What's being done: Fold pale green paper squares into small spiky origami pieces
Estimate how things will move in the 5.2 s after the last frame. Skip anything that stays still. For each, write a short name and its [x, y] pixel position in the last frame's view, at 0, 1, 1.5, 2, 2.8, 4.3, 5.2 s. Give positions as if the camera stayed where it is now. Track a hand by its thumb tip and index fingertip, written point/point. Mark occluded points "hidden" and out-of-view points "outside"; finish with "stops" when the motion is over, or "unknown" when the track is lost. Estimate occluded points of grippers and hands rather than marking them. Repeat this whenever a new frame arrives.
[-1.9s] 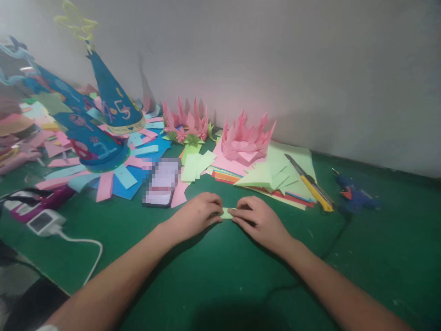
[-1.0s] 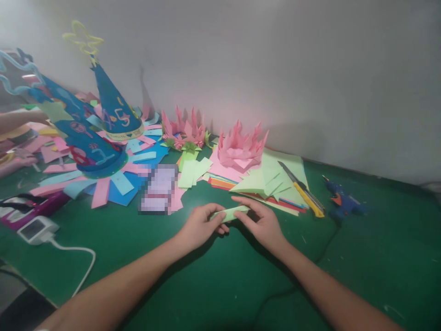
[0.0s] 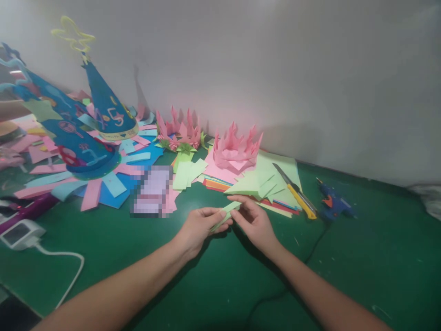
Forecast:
folded pale green paper: [227, 213] [225, 216] [225, 216] [227, 216] [226, 217] [223, 223] [225, 222]
left hand: [229, 211]/[229, 214] [227, 209]/[227, 216] [226, 208]/[222, 214] [227, 211]/[220, 219] [226, 213]/[225, 217] [229, 212]/[222, 220] [229, 214]/[222, 222]
right hand: [232, 211]/[228, 199] [230, 214]/[225, 203] [230, 213]/[226, 208] [229, 217]/[226, 212] [228, 216]/[226, 216] stops

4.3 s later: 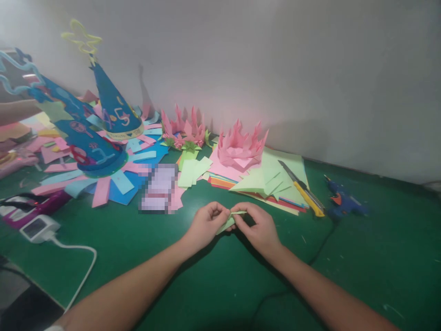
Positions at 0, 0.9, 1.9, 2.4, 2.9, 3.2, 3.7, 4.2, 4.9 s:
folded pale green paper: [229, 220] [231, 219] [233, 218] [228, 210] [228, 210] [229, 211] [227, 211] [225, 211] [225, 207]
left hand: [235, 209]/[228, 217] [235, 211]/[228, 219] [233, 214]/[230, 219] [236, 213]/[231, 209] [230, 213]/[223, 210] [229, 218]/[227, 216] [225, 219]/[227, 213] [224, 217]/[224, 210] [227, 210]/[223, 207]
right hand: [236, 214]/[232, 213] [237, 214]/[234, 215] [235, 217]/[231, 217] [234, 211]/[236, 193] [235, 212]/[238, 211] [238, 212]/[240, 215] [236, 216]/[233, 218] [234, 216]/[232, 218] [239, 214]/[233, 207]

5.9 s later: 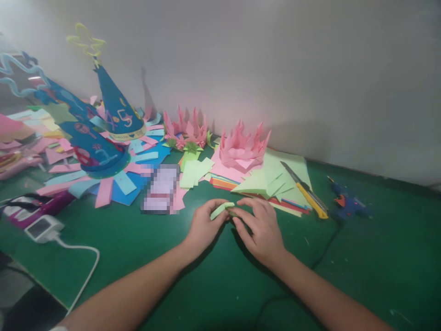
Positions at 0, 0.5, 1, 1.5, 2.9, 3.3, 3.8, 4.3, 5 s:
folded pale green paper: [223, 209] [222, 209] [222, 207] [224, 215] [226, 214] [226, 216] [231, 215] stops
left hand: [227, 211]/[229, 204] [228, 211]/[228, 203] [229, 205]/[228, 203] [230, 216]/[227, 212] [231, 212]/[230, 208] [231, 218]/[231, 212] [232, 217]/[240, 210] [234, 217]/[241, 210] [236, 218]/[241, 211]
right hand: [237, 217]/[230, 209] [237, 218]/[229, 210] [238, 221]/[228, 212] [234, 219]/[230, 216] [238, 216]/[231, 212] [237, 218]/[232, 215] [237, 218]/[237, 218] [236, 218]/[238, 220] [239, 214]/[241, 219]

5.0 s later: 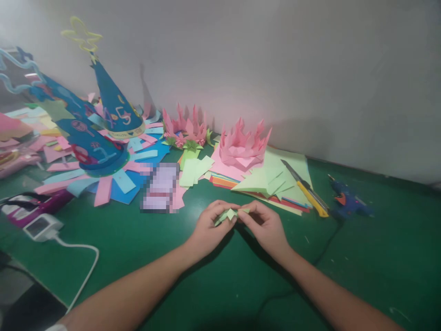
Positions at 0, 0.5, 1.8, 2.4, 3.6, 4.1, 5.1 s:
left hand: [236, 217]/[241, 210] [233, 217]/[233, 208] [236, 214]/[229, 211] [238, 211]/[230, 211] [235, 212]/[223, 200] [235, 209]/[230, 211] [232, 205]/[227, 210]
right hand: [239, 212]/[241, 218] [235, 213]/[236, 217] [235, 219]/[234, 212] [240, 217]/[237, 218] [235, 213]/[239, 218] [233, 213]/[237, 219] [228, 219]/[235, 232]

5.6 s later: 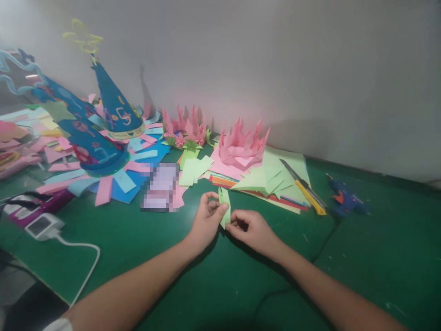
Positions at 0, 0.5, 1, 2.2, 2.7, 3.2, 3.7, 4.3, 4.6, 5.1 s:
folded pale green paper: [225, 208] [228, 210] [232, 208] [234, 207] [233, 210] [233, 211] [233, 213] stops
left hand: [229, 201]/[219, 198] [234, 210]/[224, 204] [234, 210]/[230, 206] [232, 204]/[231, 206] [233, 205]/[230, 212] [232, 205]/[229, 210] [233, 208]/[229, 213] [232, 216]/[228, 217] [233, 211]/[229, 215] [234, 216]/[231, 218]
right hand: [225, 227]/[231, 235] [233, 214]/[237, 210] [239, 207]/[239, 198] [236, 209]/[238, 205] [236, 210]/[241, 204] [238, 210]/[232, 207] [237, 211]/[235, 210] stops

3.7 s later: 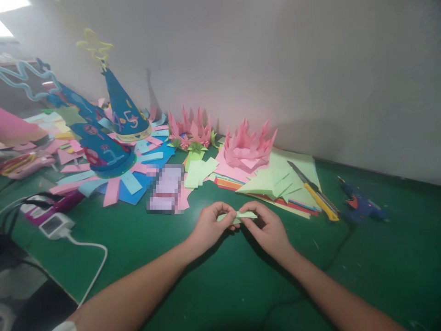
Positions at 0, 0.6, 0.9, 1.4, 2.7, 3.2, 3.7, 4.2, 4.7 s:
folded pale green paper: [239, 217] [240, 219] [240, 219] [239, 218] [233, 212] [232, 210] [234, 212] [232, 210] [229, 210]
left hand: [239, 211]/[234, 216] [238, 220]/[233, 221] [239, 215]/[234, 218] [240, 220]/[237, 222] [239, 217]/[243, 212] [242, 215]/[241, 208] [240, 214]/[239, 210] [240, 212]/[237, 207] [237, 208]/[234, 207]
right hand: [243, 215]/[240, 214] [242, 219]/[237, 218] [241, 218]/[237, 217] [241, 217]/[239, 216] [241, 216]/[240, 217] [243, 218]/[236, 217] [243, 219]/[239, 221] [246, 221]/[233, 219] [251, 216]/[237, 212]

